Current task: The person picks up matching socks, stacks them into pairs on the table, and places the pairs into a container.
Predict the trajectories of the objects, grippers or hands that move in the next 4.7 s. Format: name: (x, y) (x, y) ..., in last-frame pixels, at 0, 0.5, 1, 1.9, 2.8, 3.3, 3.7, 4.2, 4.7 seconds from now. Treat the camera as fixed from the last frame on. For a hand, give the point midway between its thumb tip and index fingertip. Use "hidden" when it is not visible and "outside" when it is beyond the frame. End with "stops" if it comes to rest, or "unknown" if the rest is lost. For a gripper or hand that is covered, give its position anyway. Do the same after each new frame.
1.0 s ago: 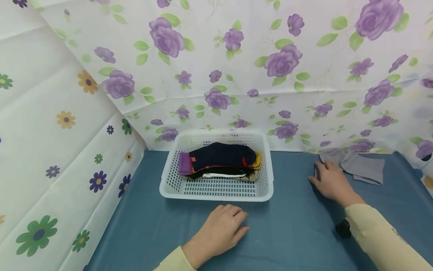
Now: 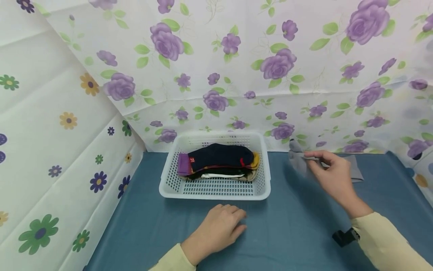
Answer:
gray ankle sock: (298, 159) (262, 188) (254, 190) (263, 202) (266, 204) (264, 221) (260, 214) (262, 219) (261, 229)
left hand: (244, 220) (255, 205) (258, 201) (259, 203) (232, 197) (230, 217) (229, 213) (232, 224) (234, 242)
right hand: (301, 157) (269, 192) (257, 197) (256, 198) (285, 187) (289, 207) (287, 208) (286, 226) (283, 238)

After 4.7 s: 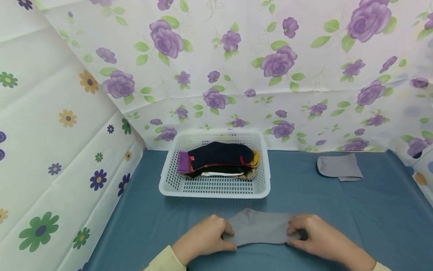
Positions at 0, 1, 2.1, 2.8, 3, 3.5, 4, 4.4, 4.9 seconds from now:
gray ankle sock: (340, 166) (340, 166) (340, 166) (339, 164) (338, 164) (319, 174) (288, 173) (266, 187) (257, 200)
left hand: (233, 240) (231, 236) (230, 236) (230, 236) (232, 234) (235, 229) (244, 216) (250, 198) (254, 195)
right hand: (283, 236) (284, 231) (296, 183) (314, 169) (316, 172) (312, 176) (287, 171) (268, 187) (253, 200)

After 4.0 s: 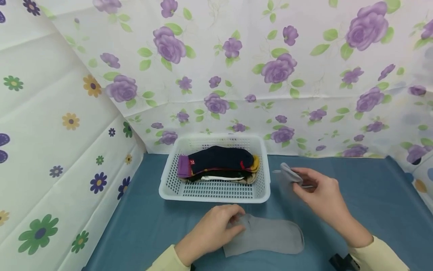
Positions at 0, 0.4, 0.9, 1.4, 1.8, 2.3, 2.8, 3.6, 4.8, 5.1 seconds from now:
gray ankle sock: (288, 178) (267, 191) (258, 204) (259, 206) (260, 211) (258, 199) (259, 190) (255, 195) (264, 212) (265, 230)
left hand: (243, 221) (249, 203) (254, 200) (254, 207) (247, 203) (233, 191) (224, 185) (222, 189) (233, 207) (233, 228)
right hand: (287, 176) (268, 191) (253, 204) (254, 203) (266, 194) (281, 186) (291, 183) (286, 195) (297, 213) (295, 229)

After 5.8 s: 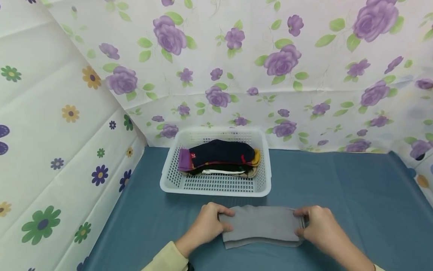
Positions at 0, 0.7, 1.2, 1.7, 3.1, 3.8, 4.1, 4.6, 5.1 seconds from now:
gray ankle sock: (262, 241) (262, 241) (262, 241) (262, 241) (259, 235) (259, 233) (260, 231) (263, 231) (260, 237)
left hand: (231, 219) (231, 225) (229, 221) (233, 232) (225, 221) (228, 223) (229, 217) (234, 214) (236, 224)
right hand: (288, 223) (288, 230) (285, 224) (278, 233) (284, 222) (285, 225) (283, 222) (285, 229) (286, 234)

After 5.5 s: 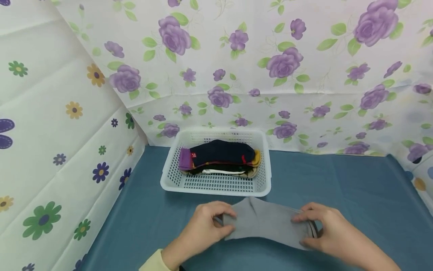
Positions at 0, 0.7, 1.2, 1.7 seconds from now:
gray ankle sock: (265, 224) (228, 155) (224, 146) (223, 147)
gray ankle sock: (265, 221) (228, 152) (224, 143) (223, 144)
left hand: (233, 220) (201, 157) (199, 145) (198, 146)
right hand: (289, 228) (253, 159) (245, 146) (241, 149)

